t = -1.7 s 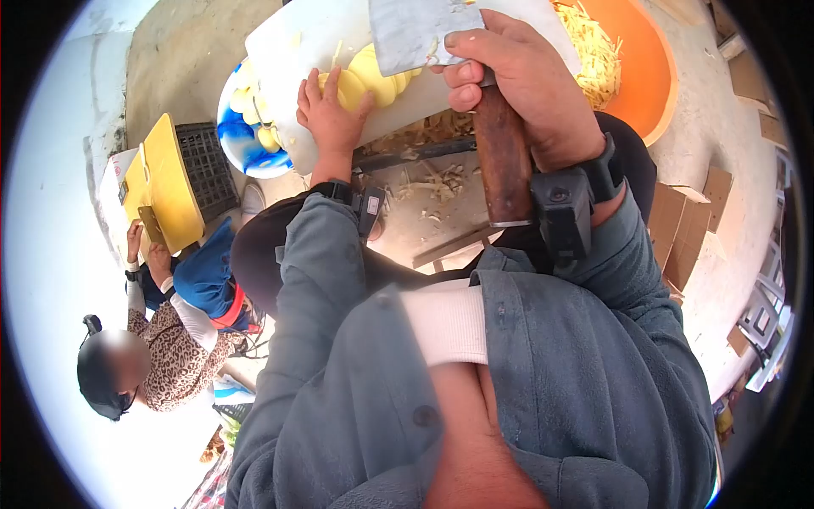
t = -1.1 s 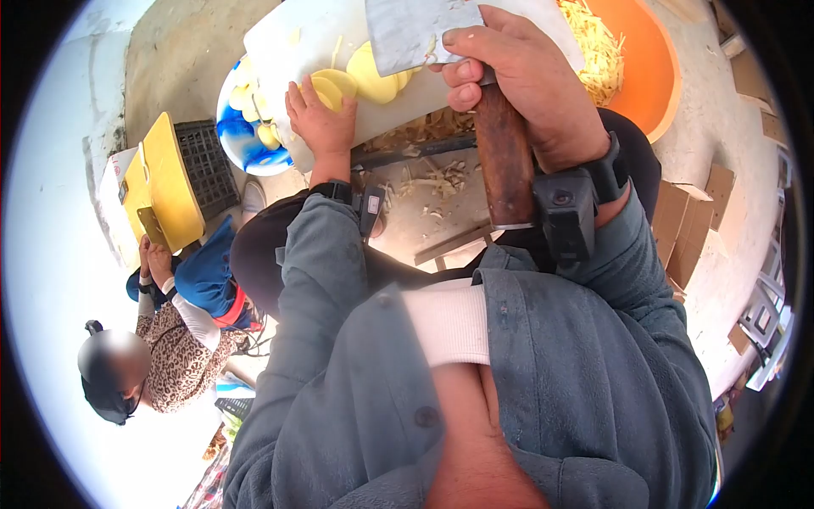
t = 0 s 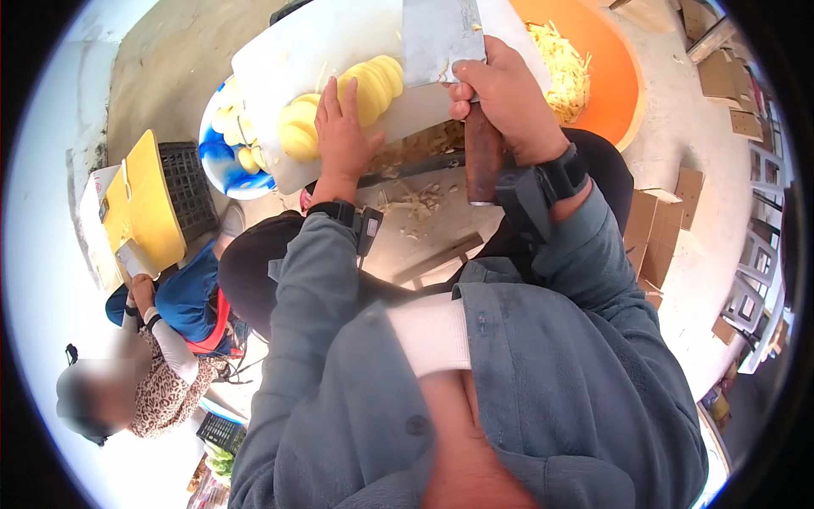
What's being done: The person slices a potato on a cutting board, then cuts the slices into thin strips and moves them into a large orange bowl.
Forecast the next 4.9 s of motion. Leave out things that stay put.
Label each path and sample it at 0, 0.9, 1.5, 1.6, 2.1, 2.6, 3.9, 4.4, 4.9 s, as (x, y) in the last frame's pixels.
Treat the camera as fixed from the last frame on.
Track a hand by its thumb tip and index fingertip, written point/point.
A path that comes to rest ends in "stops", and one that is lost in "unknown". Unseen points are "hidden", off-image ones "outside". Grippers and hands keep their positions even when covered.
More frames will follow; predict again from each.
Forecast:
cleaver with wooden handle: (445, 48) (417, 57) (420, 53) (416, 51) (423, 49) (393, 28) (382, 25) (380, 38) (384, 36)
yellow potato slices / strips: (373, 87) (378, 78) (402, 76) (403, 76) (405, 69) (399, 68) (393, 64) stops
left hand: (379, 129)/(354, 80) (390, 106)/(365, 59) (412, 103)/(390, 56) (416, 101)/(390, 57) (405, 86)/(409, 72) stops
right hand: (458, 64)/(452, 61) (445, 95)/(445, 80) (455, 96)/(452, 80) (455, 98)/(451, 79) (450, 82)/(447, 64) (447, 78)/(428, 42) (437, 67)/(425, 47) (436, 75)/(425, 60) (437, 72)/(425, 58)

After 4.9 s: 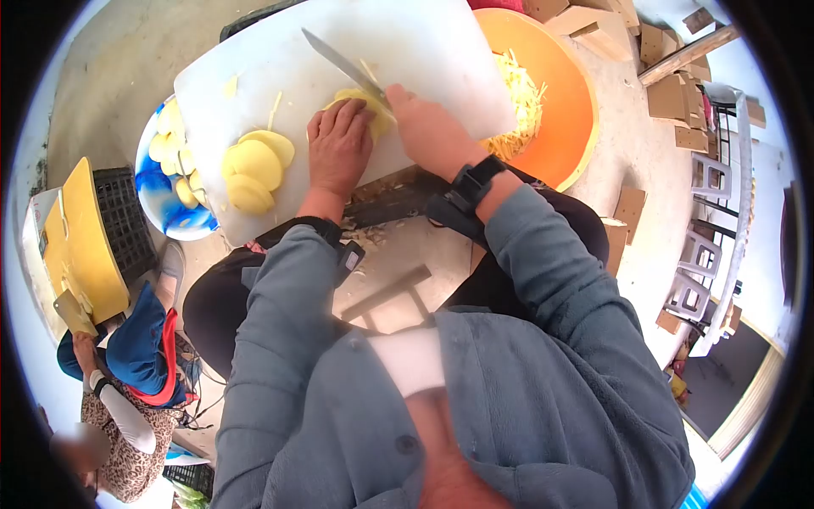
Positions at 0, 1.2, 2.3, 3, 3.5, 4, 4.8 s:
cleaver with wooden handle: (354, 73) (344, 84) (351, 78) (342, 87) (340, 89) (342, 73) (339, 90)
right hand: (408, 120)/(397, 102) (403, 126)/(391, 110) (406, 122)/(395, 105) (402, 132)/(395, 120) (397, 133)/(388, 119) (405, 124)/(393, 108) (399, 132)/(391, 120)

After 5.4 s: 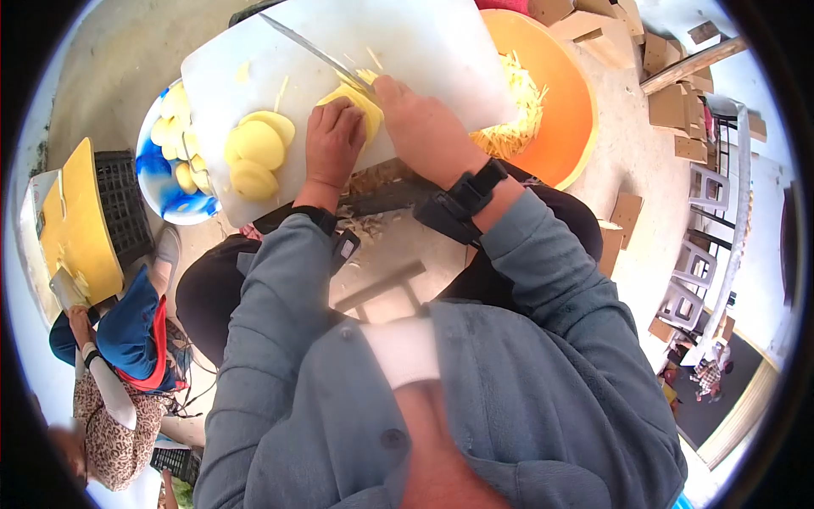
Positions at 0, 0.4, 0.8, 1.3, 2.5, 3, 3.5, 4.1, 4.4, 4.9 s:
cleaver with wooden handle: (331, 61) (336, 58) (338, 67) (336, 84) (331, 76) (332, 90) (350, 96) (330, 97) (330, 96) (326, 85)
right hand: (397, 117)/(387, 101) (395, 110)/(388, 93) (400, 117)/(392, 102) (395, 125)/(385, 112) (394, 123)/(387, 114) (392, 131)/(387, 122) (398, 130)/(394, 113) (396, 135)/(389, 123) stops

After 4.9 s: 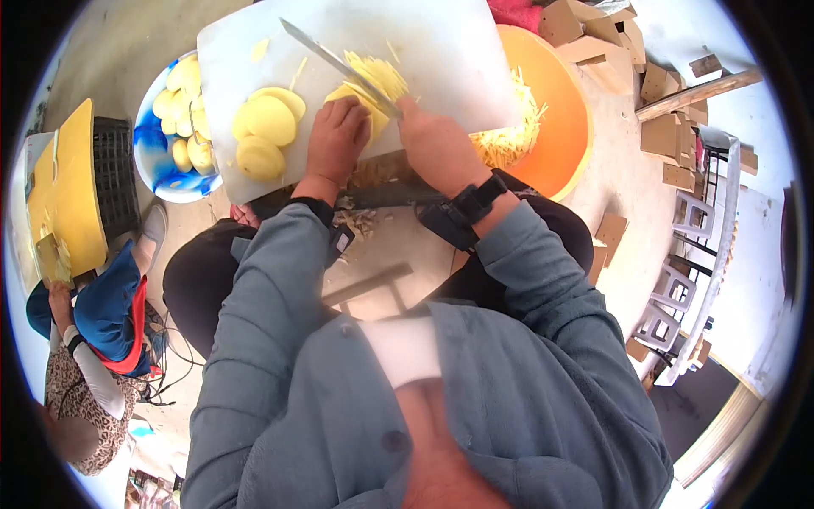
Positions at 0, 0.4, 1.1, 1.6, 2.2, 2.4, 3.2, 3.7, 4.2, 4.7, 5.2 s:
cleaver with wooden handle: (350, 74) (347, 73) (348, 78) (351, 97) (352, 94) (343, 100) (348, 99) (346, 88) (343, 92) (363, 87) (368, 75)
left hand: (367, 121)/(368, 112) (366, 121)/(364, 115) (364, 120)/(360, 117) (361, 122)/(358, 116) (359, 133)/(361, 119) (358, 132)/(358, 121) (356, 126)/(352, 122) (356, 126)/(354, 121) (355, 124)/(351, 122) (360, 121)/(357, 117) (370, 122)/(367, 114)
right hand: (412, 129)/(406, 117) (409, 129)/(403, 119) (409, 132)/(404, 124) (410, 141)/(405, 135) (413, 141)/(406, 131) (402, 143)/(394, 131) (402, 140)/(400, 134) (406, 142)/(402, 135) (401, 144)/(396, 136) (417, 136)/(413, 126) (417, 127)/(415, 122)

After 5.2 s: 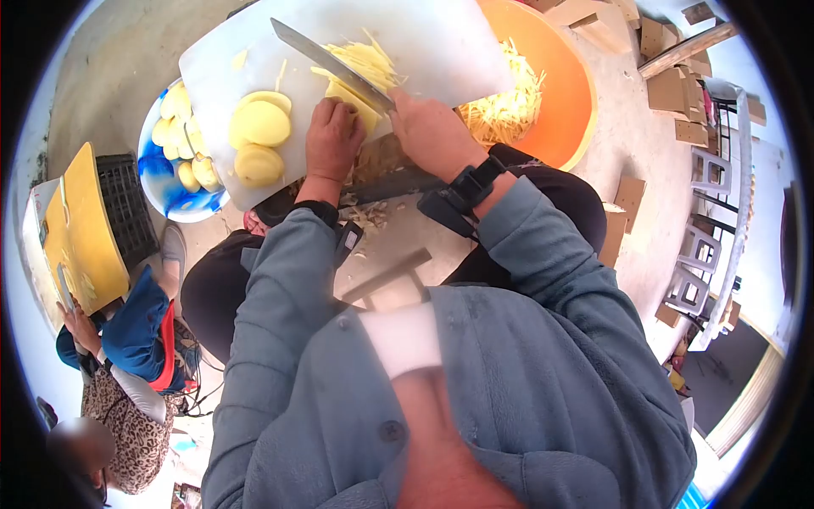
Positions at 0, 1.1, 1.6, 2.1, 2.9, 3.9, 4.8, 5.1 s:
cleaver with wooden handle: (343, 73) (335, 91) (332, 79) (333, 92) (343, 72) (334, 86) (337, 89) (334, 95)
right hand: (402, 115)/(399, 110) (402, 136)/(398, 128) (389, 120)/(386, 114) (397, 135)/(395, 131) (395, 109)/(395, 101) (396, 125)/(391, 118) (393, 128)/(392, 123) (391, 135)/(388, 130)

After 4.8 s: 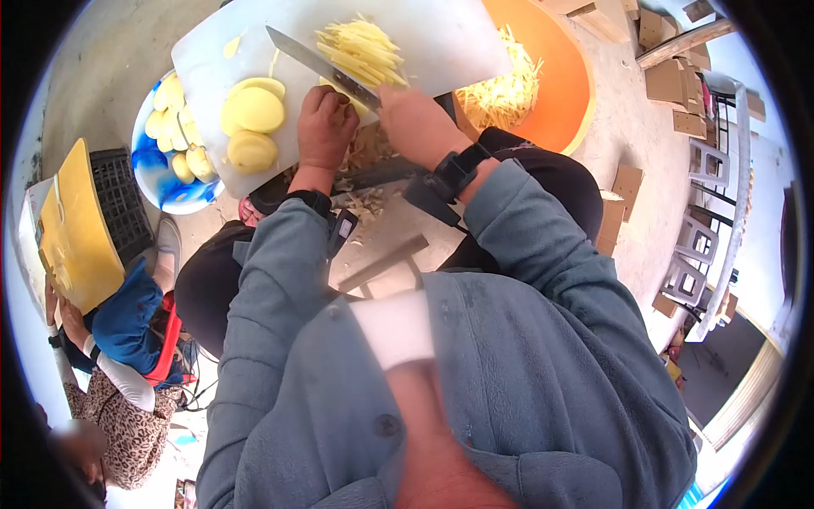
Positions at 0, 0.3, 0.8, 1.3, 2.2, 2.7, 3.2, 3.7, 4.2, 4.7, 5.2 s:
cleaver with wooden handle: (332, 74) (329, 80) (333, 72) (321, 81) (322, 81) (330, 81) (322, 80) (353, 61) (393, 46) (530, 37) (362, 25)
yellow potato slices / strips: (360, 56) (361, 58) (361, 57) (363, 59) (362, 60) (362, 57) (362, 59) (380, 48) (412, 37) (539, 74) hidden
right hand: (389, 112)/(387, 107) (387, 119)/(384, 114) (390, 111)/(387, 105) (372, 115)/(372, 110) (372, 119)/(370, 115) (383, 122)/(382, 118) (375, 126)/(374, 121) (395, 105)/(392, 99) (419, 90)/(415, 84) (518, 72)/(516, 69) (371, 65)/(371, 63)

